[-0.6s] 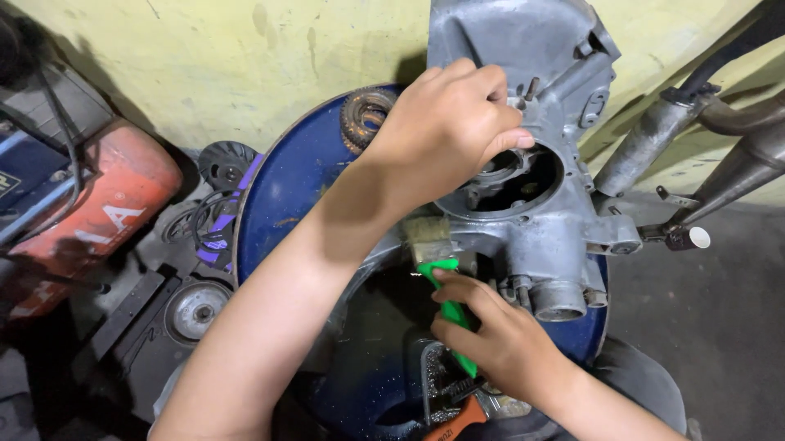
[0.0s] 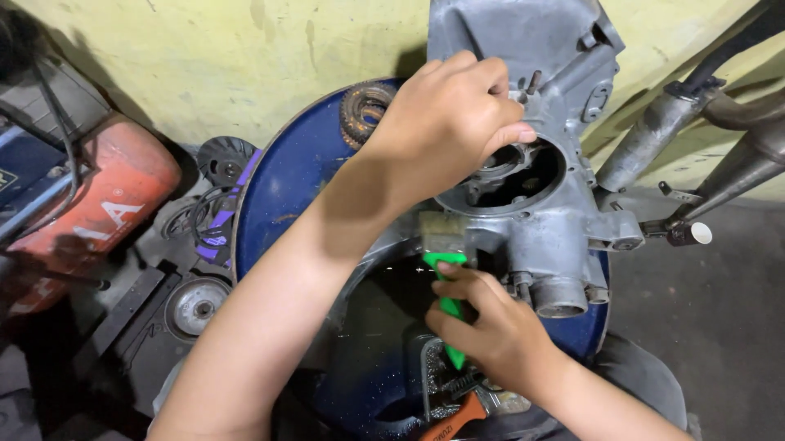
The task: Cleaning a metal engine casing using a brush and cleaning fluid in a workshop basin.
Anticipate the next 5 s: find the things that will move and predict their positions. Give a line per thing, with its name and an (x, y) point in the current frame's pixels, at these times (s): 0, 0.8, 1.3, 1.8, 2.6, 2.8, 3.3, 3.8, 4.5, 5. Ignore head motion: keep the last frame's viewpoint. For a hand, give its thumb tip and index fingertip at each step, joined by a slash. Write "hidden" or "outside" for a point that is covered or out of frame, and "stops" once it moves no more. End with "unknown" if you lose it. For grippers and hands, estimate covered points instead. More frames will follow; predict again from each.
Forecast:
green-handled paintbrush: (448, 279) (442, 288) (443, 286) (473, 282) (455, 297) (500, 290) (443, 282) (440, 315) (461, 309) (438, 301)
left hand: (526, 133)/(495, 131) (527, 133)/(497, 130) (525, 133)/(496, 130) (527, 133)/(497, 131) (526, 132)/(500, 129) (526, 134)/(495, 130) (527, 134)/(500, 128) (526, 133)/(496, 132) (533, 160)/(494, 148) (535, 170)/(475, 162)
right hand: (437, 331)/(430, 304) (432, 338)/(429, 304) (435, 332)/(429, 298) (476, 311)/(463, 314) (452, 340)/(449, 308) (483, 333)/(486, 312) (440, 327)/(434, 294) (439, 358)/(436, 333) (448, 346)/(452, 325) (437, 343)/(427, 311)

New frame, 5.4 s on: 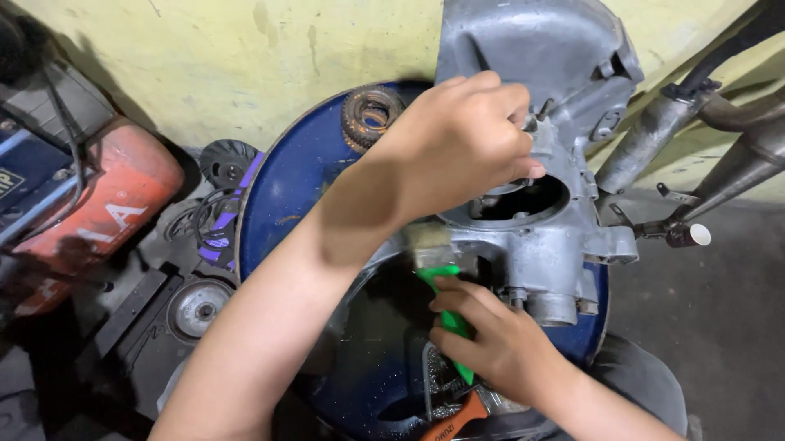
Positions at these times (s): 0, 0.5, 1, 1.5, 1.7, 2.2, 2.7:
green-handled paintbrush: (445, 294) (463, 293) (447, 291) (533, 309) (529, 305) (510, 319) (415, 291)
right hand: (440, 340)/(433, 328) (453, 344)/(444, 330) (439, 332)/(431, 308) (528, 377)/(510, 334) (531, 372)/(505, 335) (508, 372)/(485, 356) (416, 331)/(414, 331)

